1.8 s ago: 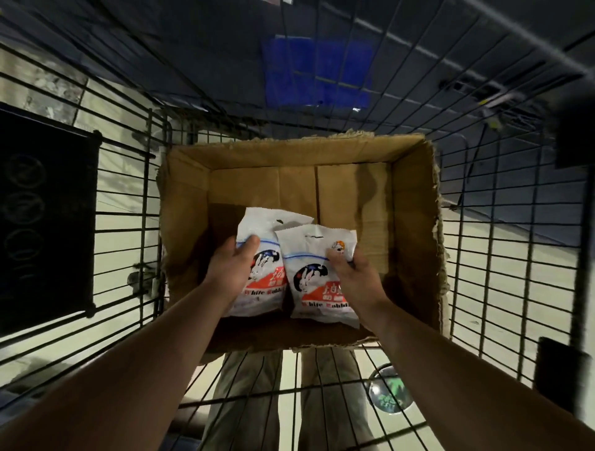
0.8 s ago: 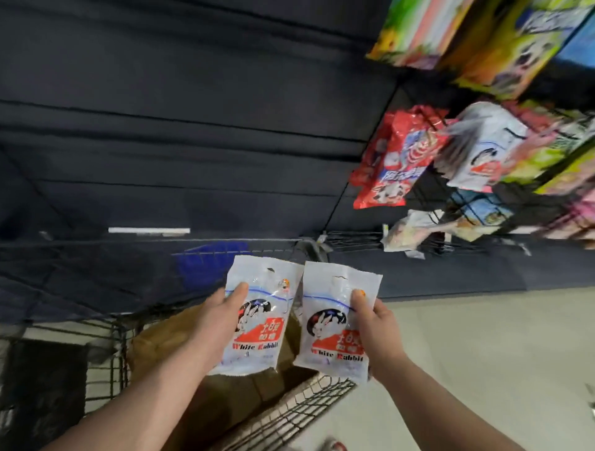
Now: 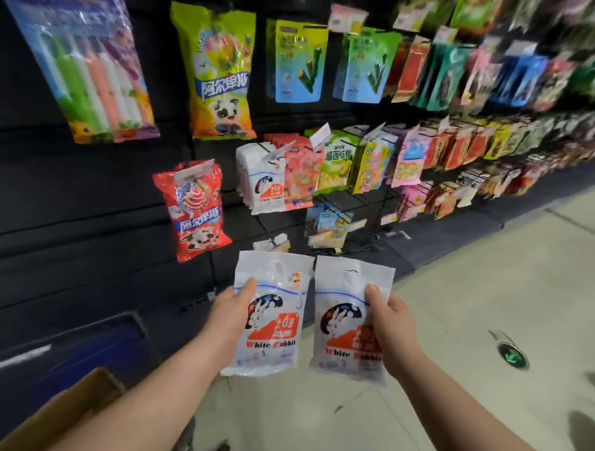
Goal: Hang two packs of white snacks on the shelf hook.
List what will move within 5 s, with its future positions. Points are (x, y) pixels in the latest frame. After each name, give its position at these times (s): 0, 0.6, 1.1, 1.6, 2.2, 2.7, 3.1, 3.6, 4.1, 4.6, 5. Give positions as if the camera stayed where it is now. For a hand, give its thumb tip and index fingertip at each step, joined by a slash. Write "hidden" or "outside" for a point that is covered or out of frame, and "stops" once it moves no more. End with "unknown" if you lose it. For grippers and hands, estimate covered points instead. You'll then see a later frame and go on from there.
white White Rabbit candy pack: (269, 314) (302, 264) (280, 224) (257, 220) (247, 216) (247, 216) (250, 214) (248, 214) (258, 214) (278, 206) (280, 197)
white White Rabbit candy pack: (351, 318) (397, 255) (351, 196) (315, 189) (286, 182) (281, 183) (279, 180) (275, 181) (270, 180) (274, 162) (274, 162)
left hand: (256, 277)/(265, 289) (290, 229)/(299, 239) (268, 196)/(273, 204) (245, 195)/(244, 203) (234, 198)/(239, 201) (234, 198)/(240, 201) (237, 197)/(242, 199) (235, 198)/(238, 200) (244, 198)/(246, 201) (265, 190)/(268, 196) (266, 183)/(269, 188)
right hand: (366, 286)/(353, 302) (398, 238)/(391, 254) (354, 186)/(352, 199) (309, 180)/(314, 191) (280, 171)/(284, 182) (277, 166)/(282, 175) (277, 163)/(280, 179) (271, 162)/(277, 175) (268, 164)/(272, 172) (293, 171)/(282, 179) (285, 171)/(283, 172)

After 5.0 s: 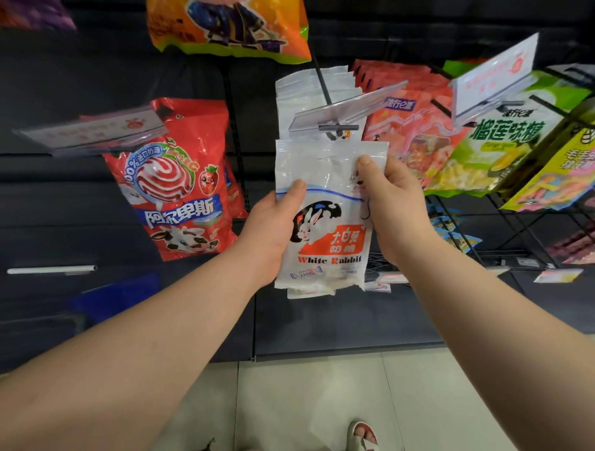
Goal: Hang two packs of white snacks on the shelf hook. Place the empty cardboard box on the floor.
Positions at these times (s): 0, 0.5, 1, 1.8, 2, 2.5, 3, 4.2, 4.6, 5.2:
white White Rabbit candy pack: (328, 216) (329, 198) (322, 187) (319, 174) (315, 169) (321, 178) stops
left hand: (304, 180)/(312, 190) (308, 163)/(310, 174) (301, 156)/(304, 166) (295, 143)/(290, 138) (293, 138)/(286, 136) (296, 193)/(276, 149) (252, 249)/(235, 170) outside outside outside
right hand: (358, 159)/(350, 160) (358, 137)/(351, 140) (346, 130)/(345, 154) (338, 131)/(343, 152) (335, 129)/(341, 150) (360, 200)/(373, 162) (349, 271)/(352, 205) outside outside outside/(38, 419)

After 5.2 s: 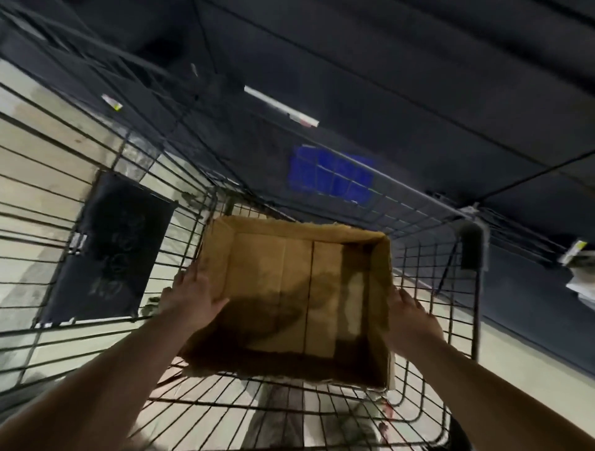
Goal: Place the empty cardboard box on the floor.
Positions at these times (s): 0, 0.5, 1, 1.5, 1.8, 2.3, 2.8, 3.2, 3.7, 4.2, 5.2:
open brown cardboard box: (293, 302) (291, 300) (293, 305) (418, 376) outside hidden hidden hidden hidden hidden outside
left hand: (230, 294)/(204, 252) (227, 284)/(205, 273) (201, 283)/(174, 269) (242, 280)/(201, 240) (528, 353)/(452, 282) outside unknown
right hand: (378, 321)/(388, 291) (384, 298)/(393, 285) (428, 314)/(442, 265) outside outside unknown

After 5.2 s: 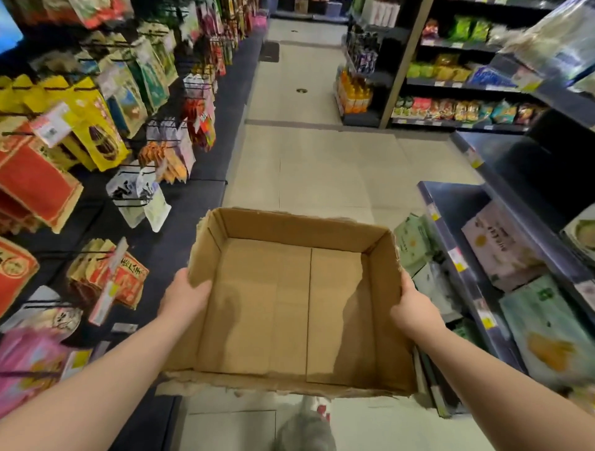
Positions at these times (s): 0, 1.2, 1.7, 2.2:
open brown cardboard box: (293, 305) (286, 284) (283, 306) (281, 308)
left hand: (209, 276)/(191, 269) (245, 281)/(236, 281) (247, 307)/(241, 305) (248, 308)/(241, 305)
right hand: (402, 309)/(404, 264) (333, 287)/(334, 281) (326, 311)/(328, 307) (319, 315)/(319, 308)

